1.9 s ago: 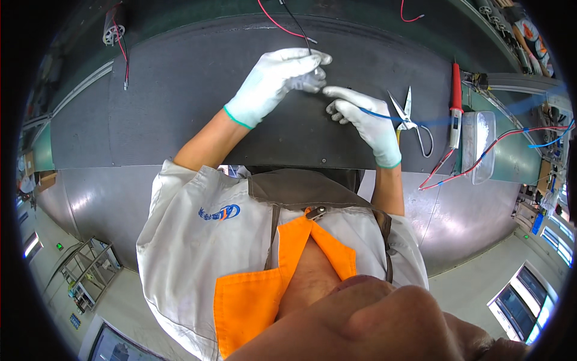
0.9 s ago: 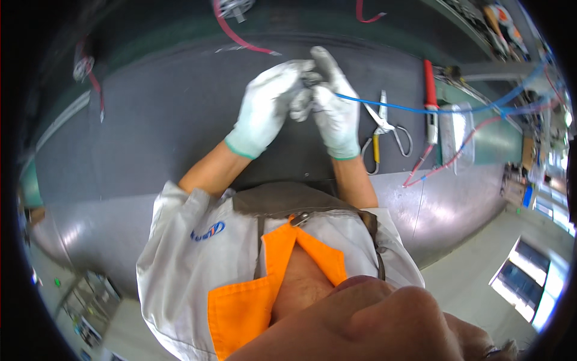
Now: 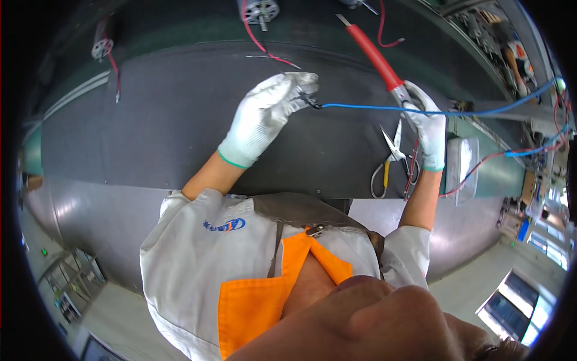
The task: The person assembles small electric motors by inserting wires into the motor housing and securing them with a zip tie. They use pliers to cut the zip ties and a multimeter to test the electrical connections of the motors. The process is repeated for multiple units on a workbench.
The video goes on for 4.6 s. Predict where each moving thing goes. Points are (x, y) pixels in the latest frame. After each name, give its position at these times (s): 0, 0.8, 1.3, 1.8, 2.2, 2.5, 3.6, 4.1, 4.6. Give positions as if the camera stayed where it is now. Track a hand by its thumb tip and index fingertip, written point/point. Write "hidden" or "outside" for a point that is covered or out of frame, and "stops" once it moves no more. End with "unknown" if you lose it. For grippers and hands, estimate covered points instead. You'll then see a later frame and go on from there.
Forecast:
red and white test probe: (386, 72) (420, 98) (430, 117) stops
blue test lead with clip: (326, 106) (330, 105) (362, 90) (454, 108) stops
grey motor with red, yellow and black wires: (352, 3) (352, 3) (352, 3) outside outside (294, 0) (289, 3) (302, 135) (294, 134)
black motor lead wire: hidden (261, 39) (217, 39) (185, 66) stops
left hand: (280, 79)/(304, 74) (287, 78)/(307, 80) (238, 56)/(249, 59) (296, 61)/(302, 39) (286, 45)/(284, 29) (288, 6)/outside outside (317, 113)/(313, 112) (252, 95)/(257, 92)
right hand: (404, 104)/(407, 85) (422, 121)/(429, 109) (389, 107)/(367, 89) outside (325, 13)/outside (317, 31)/(327, 2) (300, 23)/outside (310, 163)/(318, 128) (322, 112)/(320, 106)

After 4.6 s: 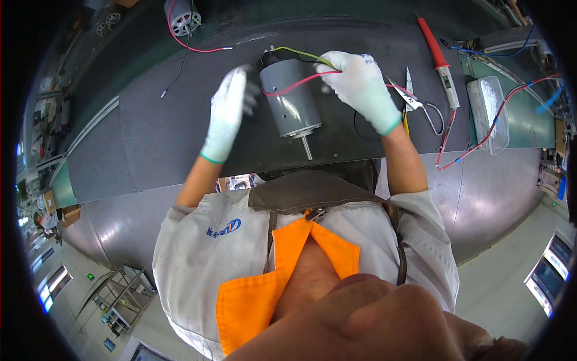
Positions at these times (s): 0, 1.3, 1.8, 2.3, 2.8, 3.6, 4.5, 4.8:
grey motor with red, yellow and black wires: (290, 97) (299, 119) (296, 119) (294, 120) (298, 118) (290, 122) (307, 129) (311, 128)
white zip tie: hidden hidden hidden hidden (500, 81) (293, 75) (331, 80) (335, 86)
left hand: (245, 74)/(252, 71) (297, 84)/(290, 84) (290, 83)/(285, 83) (288, 81)/(282, 86) (295, 76)/(271, 100) (286, 72)/(286, 86) (325, 79)/(328, 78) (321, 88)/(325, 76)
right hand: (317, 72)/(316, 68) (479, 80)/(480, 81) (479, 81)/(480, 79) (491, 84)/(493, 79) (503, 87)/(506, 81) (312, 106)/(311, 94) (335, 81)/(323, 70) (351, 84)/(346, 81)

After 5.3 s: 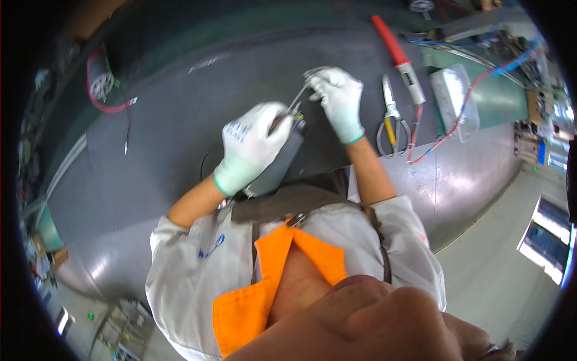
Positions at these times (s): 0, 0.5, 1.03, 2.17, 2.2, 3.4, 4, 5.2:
blue test lead with clip: (420, 42) (420, 42) (420, 42) (420, 42) (420, 42) (428, 47) (331, 101) (326, 92)
grey motor with red, yellow and black wires: (276, 161) (267, 162) (268, 157) outside stops
scissors with yellow grip: (391, 111) (391, 111) (395, 114) (373, 110) (376, 109) (388, 109) stops
white zip tie: (300, 93) (305, 117) hidden (179, 193) (176, 210) hidden hidden hidden
left hand: (285, 119)/(284, 114) (282, 136)/(284, 128) (301, 112)/(305, 98) (191, 137)/(208, 131) (189, 172)/(198, 164) (246, 95)/(263, 93) (270, 73)/(287, 67) (283, 75)/(304, 71)
right hand: (317, 77)/(312, 78) (304, 92)/(292, 99) (388, 146)/(399, 127) (363, 129)/(374, 106) (369, 127)/(378, 106) (450, 43)/(446, 38) (321, 114)/(308, 110) (339, 96)/(339, 72)

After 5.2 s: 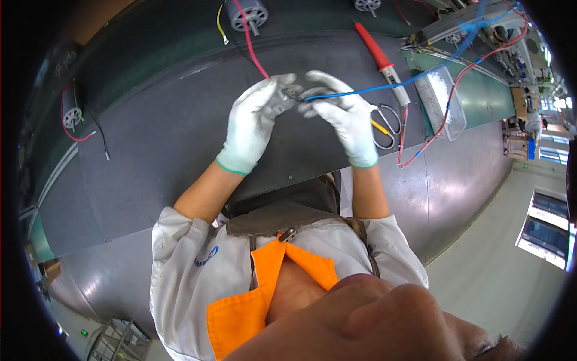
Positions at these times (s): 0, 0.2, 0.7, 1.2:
red and white test probe: (382, 63) (386, 60) (320, 43) (332, 50)
blue test lead with clip: (311, 97) (299, 89) stops
left hand: (268, 80)/(288, 75) (253, 78)/(273, 73) (249, 81)/(272, 74) (247, 83)/(268, 77)
right hand: (323, 99)/(323, 75) (391, 84)/(402, 67) (350, 60)/(343, 45) (361, 65)/(358, 52)

